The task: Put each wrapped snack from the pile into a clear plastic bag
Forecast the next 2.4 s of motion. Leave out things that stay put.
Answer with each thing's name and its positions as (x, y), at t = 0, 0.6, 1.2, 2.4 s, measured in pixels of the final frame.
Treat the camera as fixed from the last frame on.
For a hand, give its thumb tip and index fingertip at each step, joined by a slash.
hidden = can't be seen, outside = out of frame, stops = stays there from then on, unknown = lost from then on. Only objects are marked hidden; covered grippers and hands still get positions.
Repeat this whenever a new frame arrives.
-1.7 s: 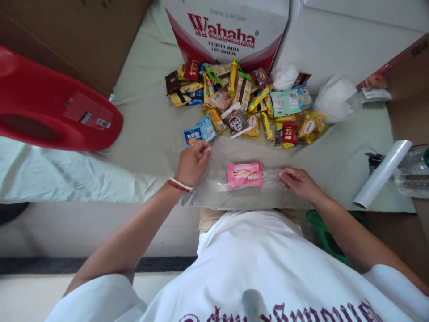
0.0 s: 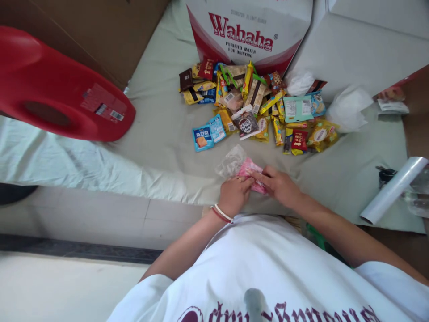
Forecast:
clear plastic wrap: (243, 170) (247, 175) (255, 180) (251, 180)
left hand: (249, 185)/(254, 182) (227, 168)/(227, 161) (239, 162)/(235, 164) (237, 170)/(238, 173)
right hand: (262, 184)/(249, 177) (259, 185)/(248, 179) (257, 189)/(248, 186) (256, 187)/(245, 185)

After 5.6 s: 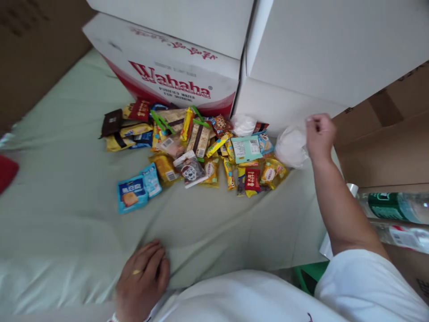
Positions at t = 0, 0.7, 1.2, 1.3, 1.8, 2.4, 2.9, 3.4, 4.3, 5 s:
clear plastic wrap: hidden (251, 156) (199, 240) (200, 243) (206, 228) (218, 248) (210, 225) (220, 250) (211, 244) (219, 239)
left hand: (164, 254)/(166, 252) (160, 261)/(164, 257) (196, 249)/(198, 246) (198, 253)/(197, 249) (171, 248)/(171, 246) (199, 243)/(194, 246) (177, 242)/(162, 250) unknown
right hand: (307, 121)/(305, 122) (253, 157)/(259, 160) (197, 257)/(203, 254) (195, 258)/(200, 252) (231, 230)/(235, 227) (244, 229)/(244, 222) (238, 225)/(242, 223) (225, 223)/(228, 223) (220, 226)/(225, 221) (250, 216)/(258, 211)

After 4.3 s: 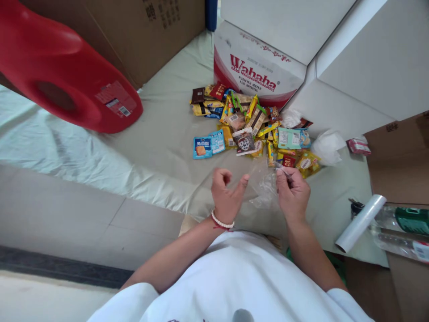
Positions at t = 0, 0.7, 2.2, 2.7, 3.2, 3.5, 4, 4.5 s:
clear plastic wrap: (264, 186) (275, 182) (247, 196) (260, 195) (269, 199) (261, 194) (253, 186) (249, 193)
left hand: (253, 176)/(238, 177) (235, 175)/(235, 181) (222, 207)/(211, 212) (253, 219)/(265, 213) (253, 193)/(268, 189) (240, 197)/(240, 199) (230, 184)/(229, 168) (230, 172)/(226, 171)
right hand: (277, 173)/(276, 175) (302, 170)/(304, 174) (270, 177)/(265, 178) (254, 176)/(246, 171) unknown

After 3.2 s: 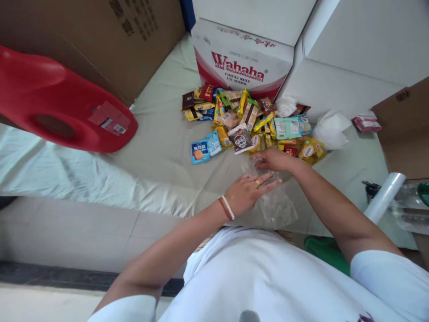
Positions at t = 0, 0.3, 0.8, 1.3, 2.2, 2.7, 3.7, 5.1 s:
clear plastic wrap: (271, 194) (263, 191) (255, 183) (251, 190) (244, 187) (244, 187) (241, 185) (248, 183)
yellow cake packet: (309, 150) (309, 150) (309, 150) (309, 150) (292, 154) (238, 183) (242, 184) (238, 185)
left hand: (255, 190)/(270, 184) (242, 196)/(243, 198) (231, 185)/(229, 169) (229, 172)/(226, 172) (235, 197)/(226, 169) (231, 200)/(220, 169) (217, 197)/(220, 200) (232, 186)/(236, 181)

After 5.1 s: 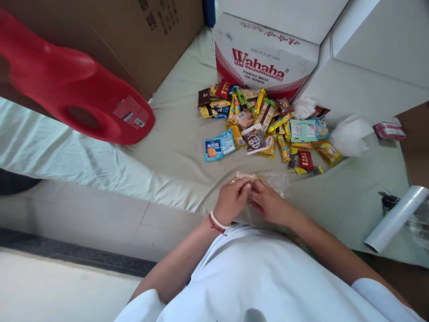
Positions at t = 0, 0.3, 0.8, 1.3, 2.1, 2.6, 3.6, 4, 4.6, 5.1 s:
clear plastic wrap: (263, 185) (260, 183) (242, 178) (271, 182) hidden hidden (402, 138) stops
yellow cake packet: (251, 185) (254, 183) (241, 180) (269, 182) hidden hidden (402, 138) stops
clear plastic wrap: hidden hidden hidden hidden hidden hidden (289, 171) (268, 191) (269, 186) (270, 185)
left hand: (245, 186)/(249, 181) (252, 195)/(255, 179) (242, 196)/(246, 186) (273, 215)/(281, 203) (226, 201)/(236, 187) (225, 199)/(231, 193) (274, 195)/(273, 190) (266, 197)/(263, 201) (264, 195)/(261, 196) (239, 186)/(234, 188)
right hand: (254, 201)/(242, 194) (277, 185)/(279, 176) (246, 178)/(239, 177) (275, 189)/(275, 188) unknown

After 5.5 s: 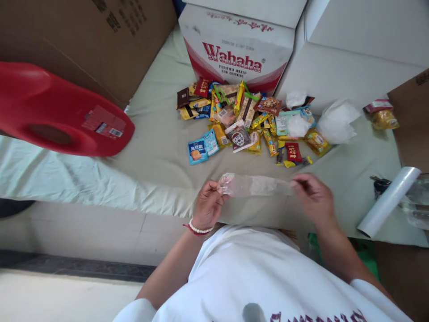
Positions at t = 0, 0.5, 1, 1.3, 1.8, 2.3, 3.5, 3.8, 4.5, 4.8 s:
clear plastic wrap: (255, 186) (242, 186) (248, 198) (264, 187) (269, 191) (261, 194) (274, 196) (266, 209) (249, 193) (258, 192)
left hand: (224, 189)/(219, 191) (230, 196)/(225, 198) (236, 185)/(240, 192) (246, 192)/(241, 198) (256, 205)/(251, 205) (249, 183)/(246, 185) (266, 193)/(260, 195) (250, 182)/(249, 194) (229, 195)/(227, 190) (245, 185)/(245, 175)
right hand: (289, 185)/(289, 182) (261, 178)/(259, 179) (255, 191)/(247, 192) (279, 198)/(281, 195) (271, 185)/(271, 182) (276, 190)/(275, 190) (280, 184)/(275, 188) (276, 187)/(279, 188) (274, 189)/(277, 190) (285, 188)/(284, 188)

